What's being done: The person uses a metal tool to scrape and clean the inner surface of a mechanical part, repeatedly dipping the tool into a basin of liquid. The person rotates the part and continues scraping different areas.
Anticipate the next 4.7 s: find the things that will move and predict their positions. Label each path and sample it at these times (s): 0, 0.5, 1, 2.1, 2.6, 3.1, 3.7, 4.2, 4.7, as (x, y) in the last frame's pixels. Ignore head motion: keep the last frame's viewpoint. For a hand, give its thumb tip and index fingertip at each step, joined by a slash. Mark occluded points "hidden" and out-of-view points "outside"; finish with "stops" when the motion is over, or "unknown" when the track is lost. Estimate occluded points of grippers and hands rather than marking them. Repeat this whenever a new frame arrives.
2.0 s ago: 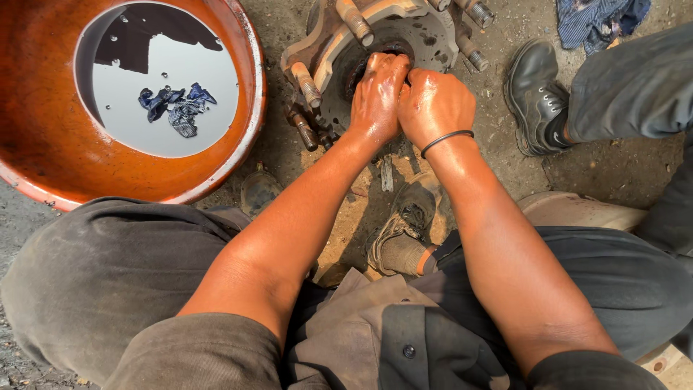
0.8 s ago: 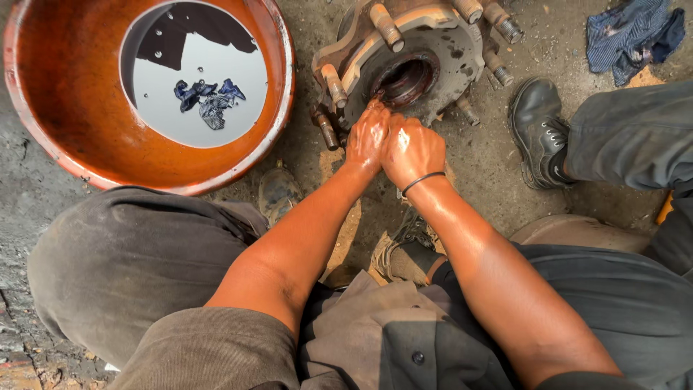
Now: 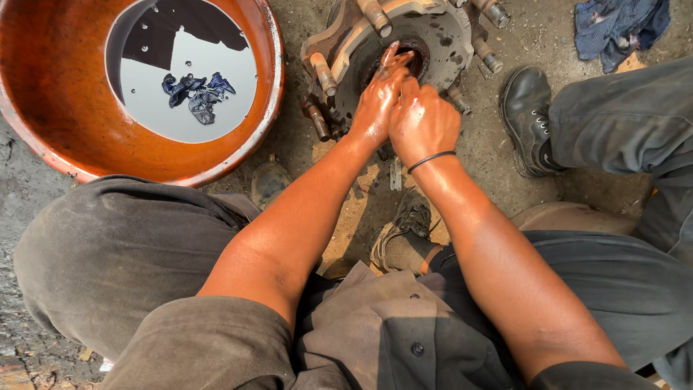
thin metal scraping tool: hidden (383, 124) (367, 124) (366, 137) (366, 128) (365, 131) (367, 142) (369, 143) (404, 133)
left hand: (413, 90)/(410, 75) (376, 127)/(370, 108) (362, 113)/(367, 118) (360, 131)/(356, 134) (362, 116)/(362, 128) (360, 123)/(360, 134) (365, 125)/(360, 136) (364, 133)/(362, 143) (368, 133)/(361, 133)
right hand: (401, 99)/(410, 96) (385, 129)/(390, 126) (379, 129)/(370, 137) (369, 132)/(375, 148) (370, 122)/(371, 141) (369, 135)/(369, 150) (374, 140)/(371, 153) (370, 138)/(370, 160) (407, 136)/(413, 144)

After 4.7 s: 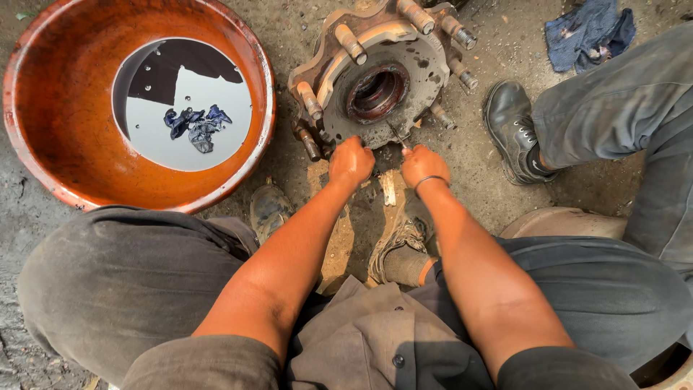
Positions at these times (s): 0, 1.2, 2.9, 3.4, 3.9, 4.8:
thin metal scraping tool: (402, 144) (412, 135) (393, 149) (434, 113) (449, 81) (418, 131)
left hand: (365, 147)/(359, 147) (341, 132)/(345, 122) (344, 124)/(342, 116) stops
right hand: (405, 147)/(411, 155) (404, 145)/(411, 153) (397, 149)/(400, 162) (438, 122)/(448, 127) (450, 103)/(465, 116) (415, 129)/(426, 129)

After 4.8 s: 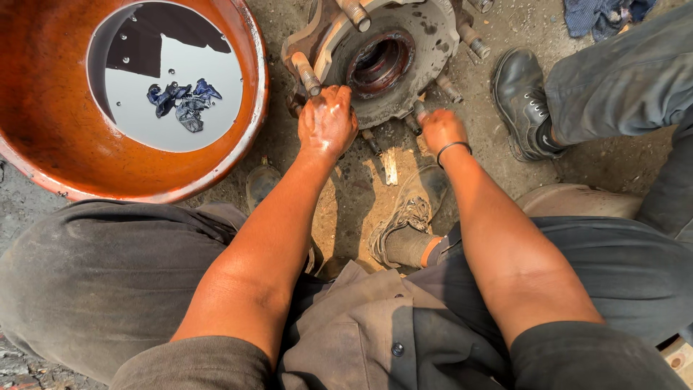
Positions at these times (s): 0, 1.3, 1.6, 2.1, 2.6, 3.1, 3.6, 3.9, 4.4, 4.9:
thin metal scraping tool: (421, 110) (438, 56) (414, 109) (438, 46) (444, 58) (442, 65) (438, 90) (452, 43) (463, 33) (457, 90)
right hand: (418, 109)/(429, 109) (442, 64)/(455, 80) (424, 111)/(437, 123) (443, 54)/(458, 53) (444, 84)/(451, 83) (445, 84)/(448, 81) (437, 100)/(439, 102) (461, 69)/(465, 72) (478, 65)/(489, 67) (464, 101)/(482, 110)

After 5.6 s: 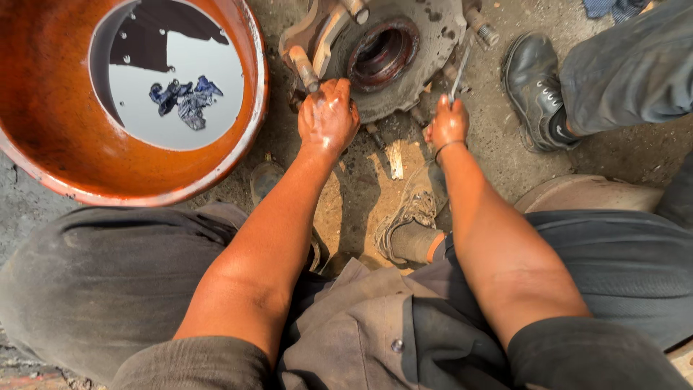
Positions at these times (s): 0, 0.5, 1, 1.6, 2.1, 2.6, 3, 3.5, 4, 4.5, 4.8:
thin metal scraping tool: (456, 82) (435, 88) (468, 68) (438, 80) (445, 61) (436, 85) (436, 78) (433, 49) (442, 59) (451, 41) (456, 44)
right hand: (440, 94)/(436, 107) (427, 96)/(425, 111) (459, 78)/(444, 99) (434, 85)/(424, 108) (436, 80)/(427, 105) (437, 88)/(428, 113) (436, 84)/(428, 109) (433, 74)/(427, 101) (438, 66)/(438, 90) (441, 48)/(454, 77) (446, 51)/(457, 74)

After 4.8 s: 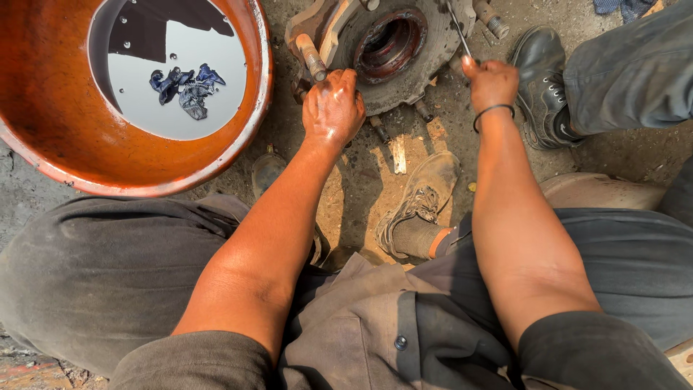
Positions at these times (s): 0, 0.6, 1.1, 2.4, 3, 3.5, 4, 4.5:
thin metal scraping tool: (463, 43) (441, 46) (425, 36) (455, 53) (426, 101) (414, 111) (409, 116) (452, 66)
right hand: (454, 50)/(463, 74) (439, 56)/(456, 71) (432, 58)/(446, 79) (451, 61)/(469, 78) (428, 104)/(436, 122) (406, 111)/(424, 116) (404, 114)/(413, 130) (433, 89)/(444, 102)

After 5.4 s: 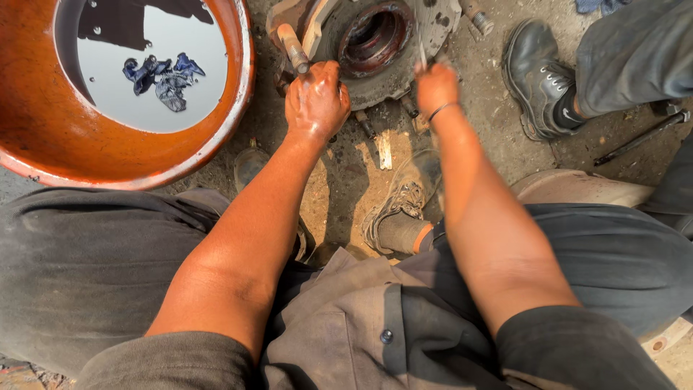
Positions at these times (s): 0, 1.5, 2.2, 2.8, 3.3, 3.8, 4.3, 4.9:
thin metal scraping tool: (422, 54) (347, 111) (403, 45) (410, 33) (368, 32) (333, 75) (348, 46) (400, 27)
left hand: (339, 88)/(332, 79) (330, 83)/(326, 83) stops
right hand: (417, 71)/(429, 88) (347, 108)/(349, 122) (386, 65)/(394, 74) (396, 50)/(414, 53) (362, 48)/(367, 62) (344, 70)/(342, 84) (351, 59)/(346, 81) (399, 35)/(395, 54)

